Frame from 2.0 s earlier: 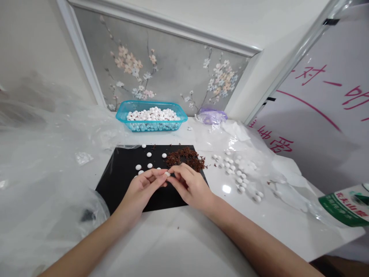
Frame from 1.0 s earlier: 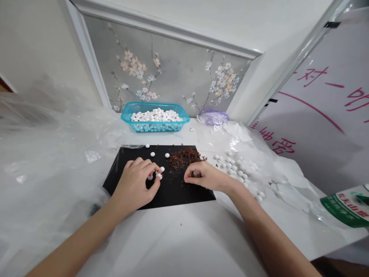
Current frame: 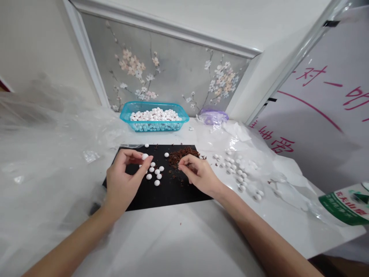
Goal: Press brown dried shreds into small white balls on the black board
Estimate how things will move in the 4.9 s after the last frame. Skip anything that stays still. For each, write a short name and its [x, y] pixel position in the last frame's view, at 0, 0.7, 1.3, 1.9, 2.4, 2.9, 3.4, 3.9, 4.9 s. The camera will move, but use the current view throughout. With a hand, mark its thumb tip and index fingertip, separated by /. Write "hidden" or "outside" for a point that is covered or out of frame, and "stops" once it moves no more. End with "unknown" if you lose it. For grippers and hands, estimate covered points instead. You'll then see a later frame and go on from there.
small white ball: [145, 156] [173, 175] [172, 174] [171, 176] [147, 158] [138, 164] hidden hidden [138, 163]
small white ball: [167, 155] [167, 155] [167, 155] [167, 155] [167, 155] [167, 155] [167, 155] [166, 155] [170, 181]
left hand: [150, 159]/[140, 159] [175, 176]/[175, 174] [172, 173]/[173, 177] [169, 175]/[169, 180] [147, 157]/[148, 158] [140, 164]/[140, 163] [154, 158]/[158, 155] [164, 160]/[169, 162] [174, 182]/[174, 179]
right hand: [181, 167]/[181, 167] [178, 170]/[178, 172] [175, 181]/[174, 172] [173, 180]/[170, 176] [195, 159]/[191, 158] [191, 165]/[188, 168] [186, 169]/[182, 170] [188, 171]/[185, 172] [177, 169]/[177, 168]

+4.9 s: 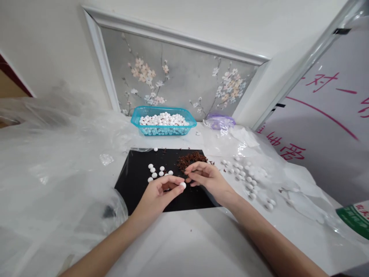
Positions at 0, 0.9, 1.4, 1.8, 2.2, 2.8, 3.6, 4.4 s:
small white ball: [183, 185] [183, 185] [183, 185] [182, 183] [183, 185] [181, 183] [179, 183] [175, 186]
left hand: [186, 186]/[185, 183] [184, 184]/[185, 183] [184, 184]/[184, 183] [181, 181]/[183, 181] [183, 183]/[183, 186] [180, 181]/[182, 185] [179, 182]/[182, 185] [177, 188]/[176, 188]
right hand: [188, 174]/[187, 172] [188, 176]/[188, 159] [189, 173]/[187, 160] [188, 178]/[188, 168] [188, 181]/[189, 172] [184, 189]/[186, 177] [182, 188]/[191, 187] [201, 180]/[198, 181]

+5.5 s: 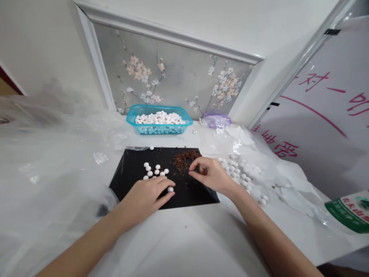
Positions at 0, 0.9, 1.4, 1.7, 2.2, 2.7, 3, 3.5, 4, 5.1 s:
small white ball: [170, 189] [178, 179] stops
small white ball: [152, 148] [150, 145] [177, 179] [179, 180] [177, 181] [176, 181] [177, 182] [150, 164] hidden hidden
left hand: [172, 192]/[174, 188] [152, 147]/[152, 147] [174, 178]/[175, 182] [175, 180]/[175, 186] [173, 181]/[173, 186] [172, 180]/[173, 185] [172, 180]/[173, 185] [156, 168]/[156, 162] [169, 177]/[169, 170] [158, 164]/[158, 163]
right hand: [193, 173]/[192, 172] [191, 163]/[193, 161] [186, 179]/[189, 173] [186, 181]/[190, 175] [179, 189]/[182, 177] [177, 188]/[181, 181] [176, 190]/[179, 180] [188, 177]/[193, 168] [189, 173]/[190, 166] [195, 162]/[192, 163]

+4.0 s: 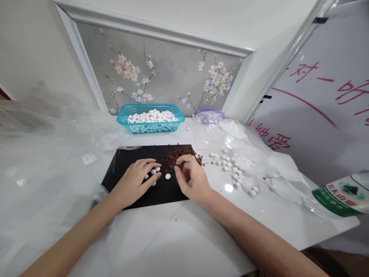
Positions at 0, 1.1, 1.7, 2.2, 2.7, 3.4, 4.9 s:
small white ball: hidden [148, 162] [163, 175] [164, 177] [164, 177] [164, 177] hidden
left hand: [159, 175]/[160, 168] [146, 162]/[147, 161] [161, 174]/[163, 174] [163, 177]/[164, 180] [161, 178]/[162, 180] [162, 178]/[163, 182] [147, 175]/[144, 162]
right hand: [178, 170]/[178, 163] [185, 159]/[183, 160] [175, 170]/[168, 163] [177, 175]/[171, 167] [169, 182]/[168, 170] [168, 183]/[165, 175] [187, 158]/[186, 153]

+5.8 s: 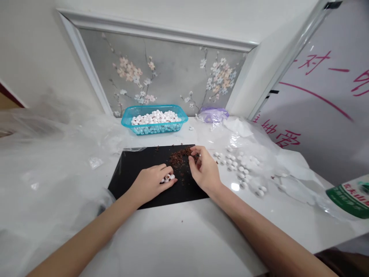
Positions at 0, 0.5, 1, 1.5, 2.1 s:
handful of small white balls: [167, 178] [158, 158] [146, 95] hidden hidden
left hand: [175, 180]/[169, 179] [166, 162]/[161, 165] [154, 101]/[150, 102] [152, 152]/[152, 149] [175, 184]/[172, 186]
right hand: [193, 158]/[191, 151] [192, 159]/[190, 151] [180, 169]/[176, 163] stops

